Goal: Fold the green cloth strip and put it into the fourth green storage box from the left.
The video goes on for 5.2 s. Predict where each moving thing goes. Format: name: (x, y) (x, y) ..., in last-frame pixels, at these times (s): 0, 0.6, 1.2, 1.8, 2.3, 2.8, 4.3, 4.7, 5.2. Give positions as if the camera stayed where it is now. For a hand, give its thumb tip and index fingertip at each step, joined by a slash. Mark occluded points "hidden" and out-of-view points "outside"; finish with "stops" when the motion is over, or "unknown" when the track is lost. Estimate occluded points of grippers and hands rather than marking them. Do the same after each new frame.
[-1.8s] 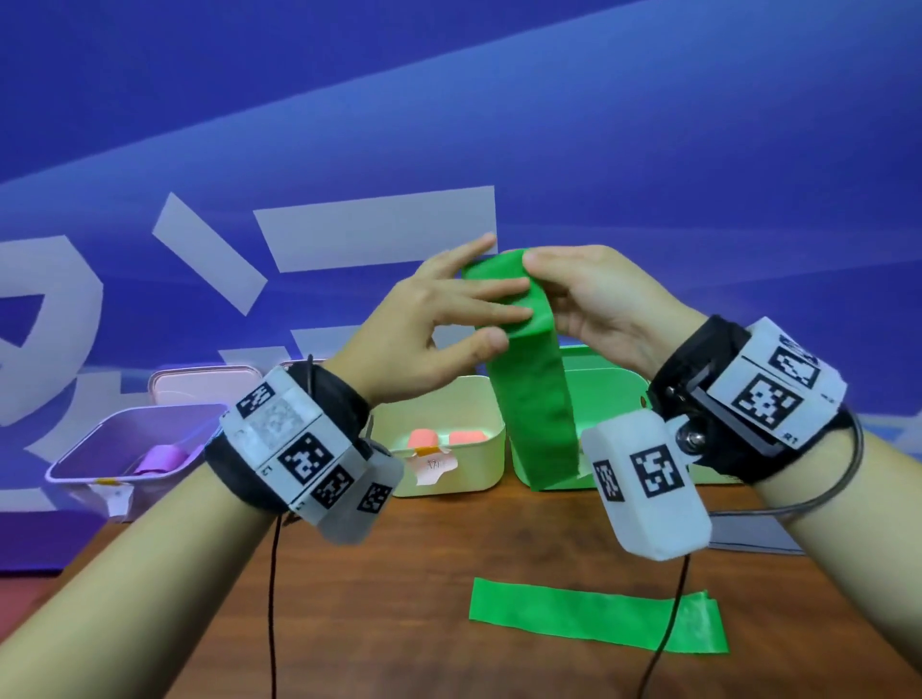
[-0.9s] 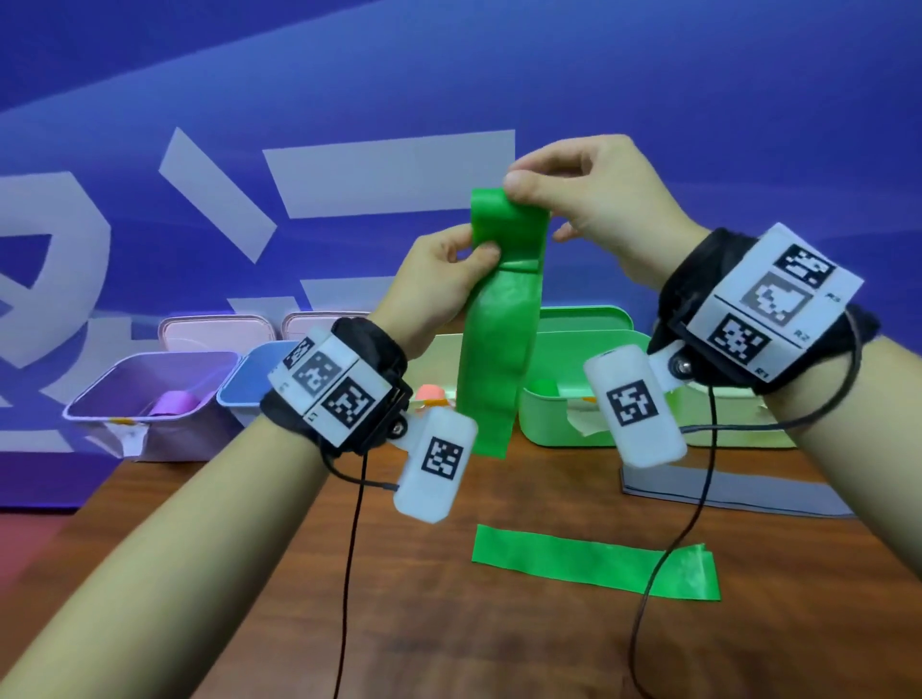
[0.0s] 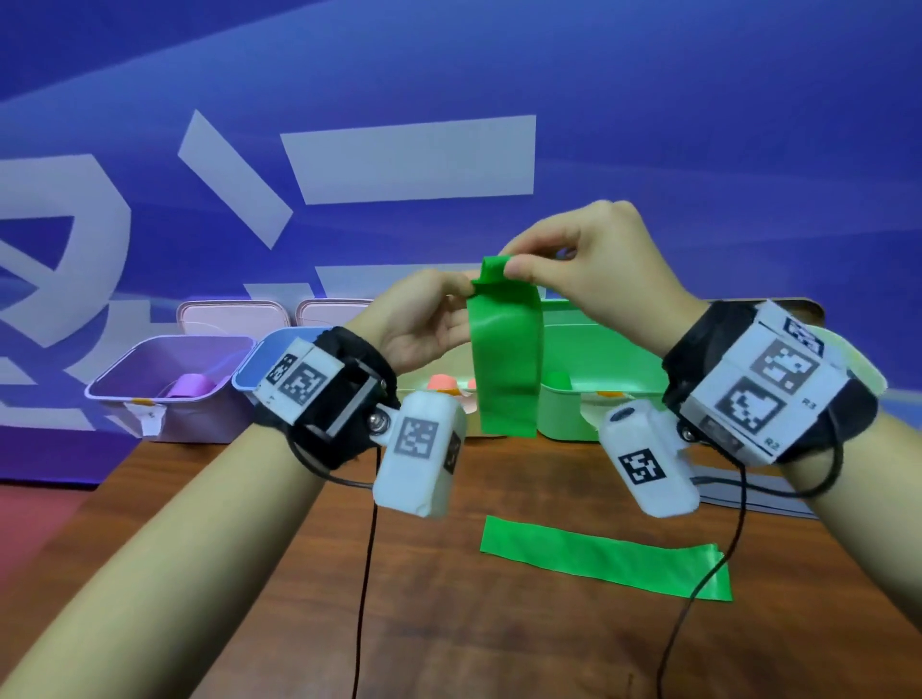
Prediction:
green cloth strip: (506, 346) (484, 330) (510, 329) (498, 305) (535, 320) (510, 334) (497, 289) stops
left hand: (473, 293)/(510, 277) (464, 266)/(484, 243) (462, 249)/(478, 252) (483, 313)/(489, 288) (513, 298)/(540, 323) (468, 308)/(506, 311) (475, 291)/(471, 276) (505, 325)/(482, 297) (498, 287)/(507, 278)
right hand: (500, 262)/(495, 259) (490, 319)/(489, 302) (509, 296)/(497, 305) (506, 257)/(502, 261) (521, 244)/(525, 235) (511, 333)/(508, 321) (515, 299)/(532, 276) (523, 293)/(540, 275) (519, 293)/(544, 261)

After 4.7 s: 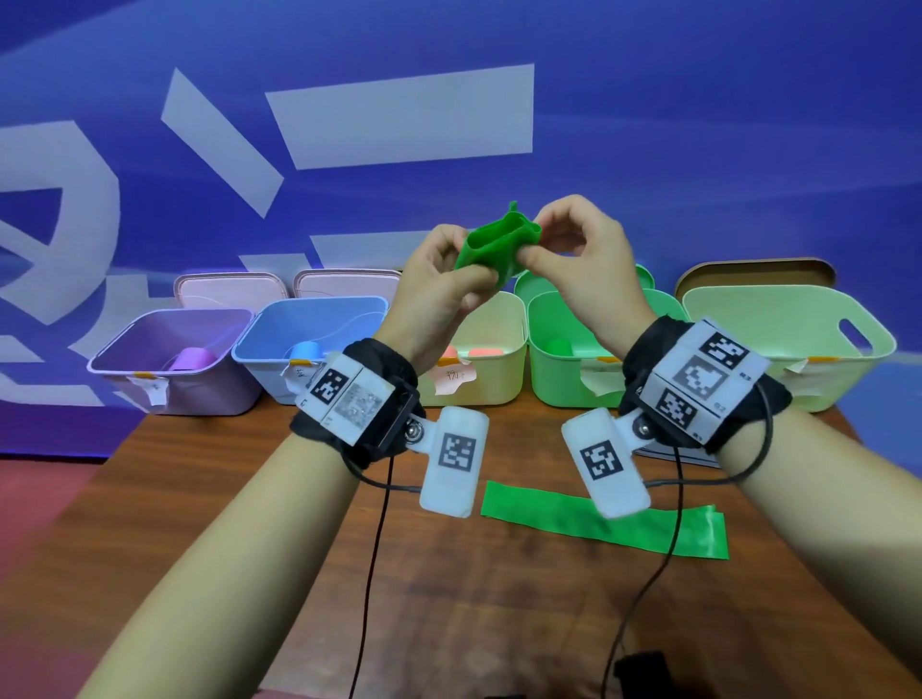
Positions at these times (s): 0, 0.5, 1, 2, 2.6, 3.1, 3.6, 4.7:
green cloth strip: (497, 244) (498, 248) (497, 255) (531, 258) (549, 245) (568, 257) (619, 265) (612, 274)
left hand: (499, 286)/(475, 257) (492, 247)/(501, 237) (488, 241)/(504, 244) (495, 240)/(498, 218) (531, 236)/(518, 238) (547, 243)/(555, 259) (596, 258)/(609, 264) (600, 264)/(603, 276)
right hand: (518, 253)/(535, 232) (513, 252)/(539, 217) (512, 251)/(527, 213) (551, 267)/(552, 260) (570, 242)/(560, 256) (590, 246)/(587, 258) (633, 264)/(640, 269) (622, 270)/(632, 267)

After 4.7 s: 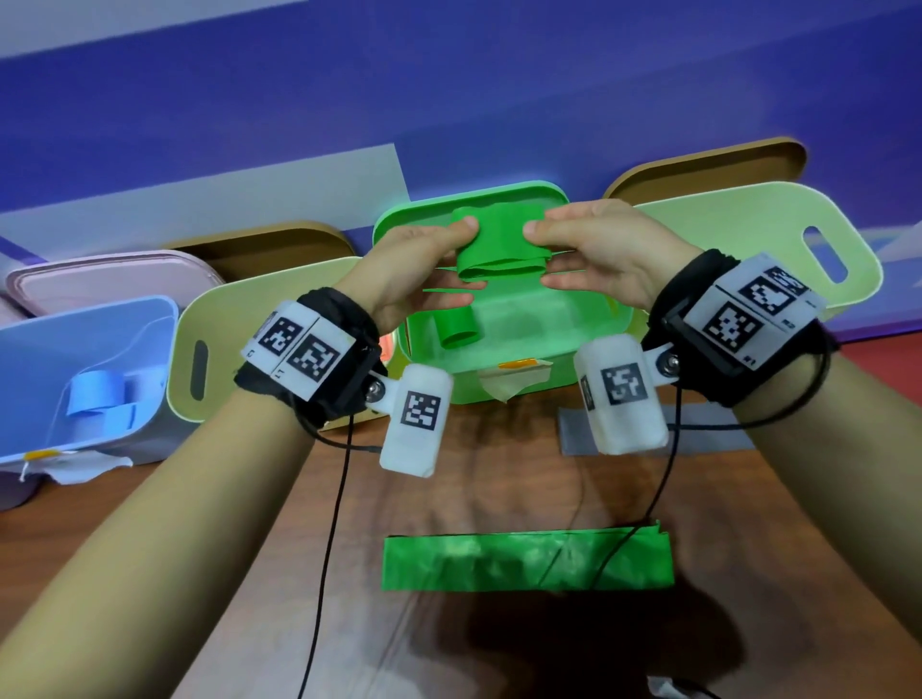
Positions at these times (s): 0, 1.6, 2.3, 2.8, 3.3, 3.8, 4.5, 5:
green cloth strip: (501, 242) (525, 313) (525, 313) (525, 313) (525, 313) (525, 313) hidden hidden
green cloth strip: (527, 561) (527, 561) (527, 561) (527, 561) (532, 554) (496, 531) outside (248, 675)
left hand: (481, 224)/(489, 243) (499, 261)/(504, 270) (419, 484)/(420, 453) (394, 570)/(389, 538) (400, 543)/(406, 551) (354, 514)/(370, 517) (48, 595)/(93, 640) outside
right hand: (517, 230)/(534, 215) (541, 282)/(546, 280) (506, 439)/(489, 416) (470, 568)/(438, 520) (469, 568)/(469, 532) (563, 555)/(569, 554) (405, 520)/(388, 439) (293, 590)/(279, 662)

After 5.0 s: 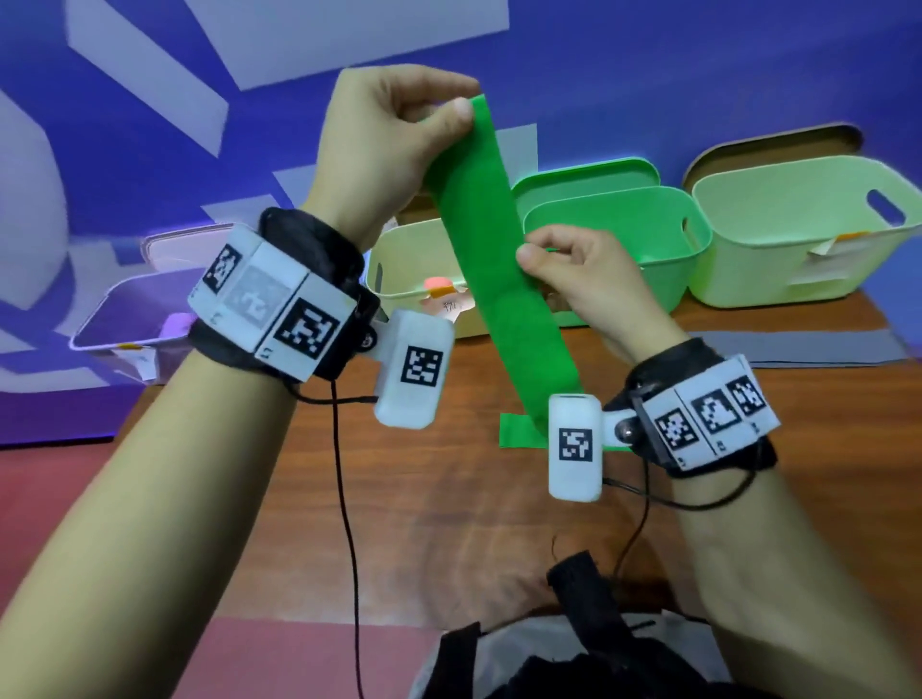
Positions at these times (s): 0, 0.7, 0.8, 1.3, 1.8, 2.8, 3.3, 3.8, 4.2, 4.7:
green cloth strip: (501, 267) (517, 326) (515, 317) (517, 311) (530, 297) (505, 308) (498, 305) (508, 297) (517, 307) (528, 317)
left hand: (469, 106)/(484, 91) (516, 263)/(535, 243) (515, 286)/(531, 265) (465, 243)/(469, 243) (498, 275)/(482, 268) (469, 267)/(488, 247) (470, 248)/(486, 236) (469, 239)/(468, 232) (491, 272)/(501, 293) (509, 295)/(519, 310)
right hand: (514, 255)/(516, 263) (525, 235)/(506, 243) (531, 228)/(508, 245) (532, 242)/(526, 242) (536, 237)/(522, 234) (523, 286)/(531, 267) (501, 271)/(496, 240) (513, 279)/(507, 286) (519, 280)/(519, 285) (530, 268)/(537, 249)

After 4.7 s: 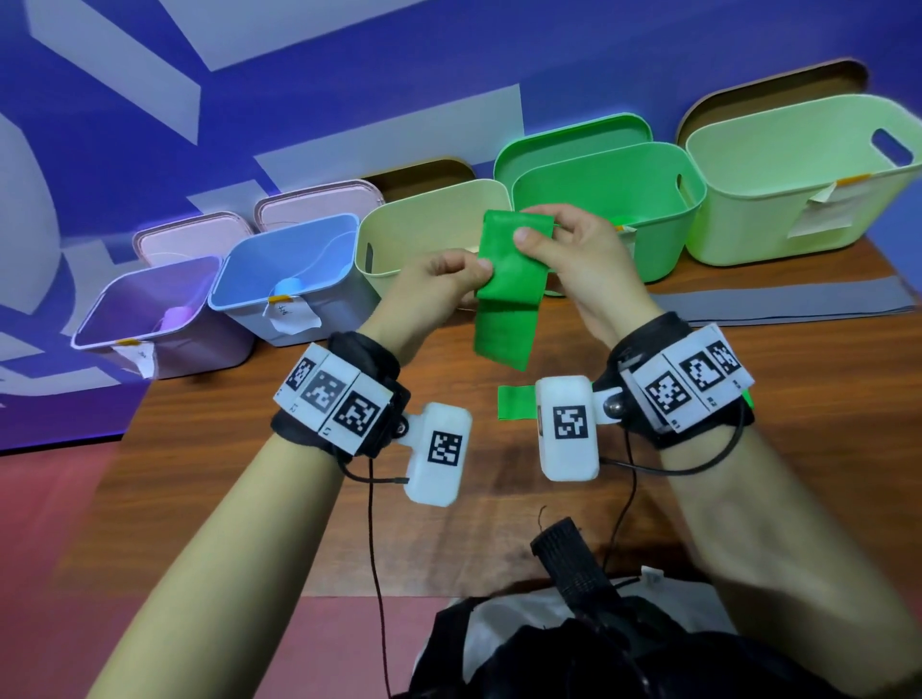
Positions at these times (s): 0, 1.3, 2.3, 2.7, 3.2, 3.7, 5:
green cloth strip: (511, 285) (468, 252) (481, 230) (514, 190) (583, 147) (569, 154) (626, 247)
left hand: (492, 263)/(501, 278) (430, 239)/(437, 203) (435, 193)/(443, 185) (461, 161)/(472, 159) (530, 134)/(546, 146) (552, 130)/(560, 131) (607, 232)/(610, 238)
right hand: (512, 235)/(518, 214) (490, 218)/(486, 180) (457, 218)/(446, 151) (500, 174)/(497, 144) (570, 132)/(569, 94) (575, 114)/(581, 90) (654, 207)/(648, 213)

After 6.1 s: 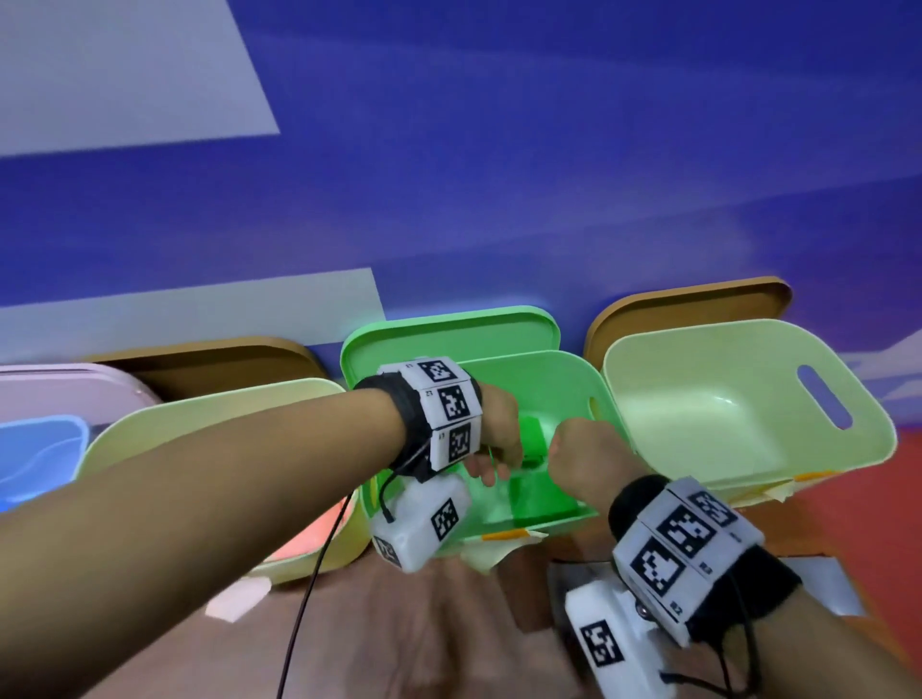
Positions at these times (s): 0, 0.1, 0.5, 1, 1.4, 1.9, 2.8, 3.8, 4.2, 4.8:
green cloth strip: (532, 440) (533, 439) (512, 436) (512, 436) (512, 436) (512, 436) (512, 436) hidden hidden hidden
left hand: (513, 460)/(507, 471) (519, 449)/(520, 462) (521, 448)/(532, 464) (345, 639)/(348, 665) outside outside unknown
right hand: (558, 444)/(560, 449) (564, 439)/(564, 443) (546, 490)/(539, 493) outside outside outside outside unknown

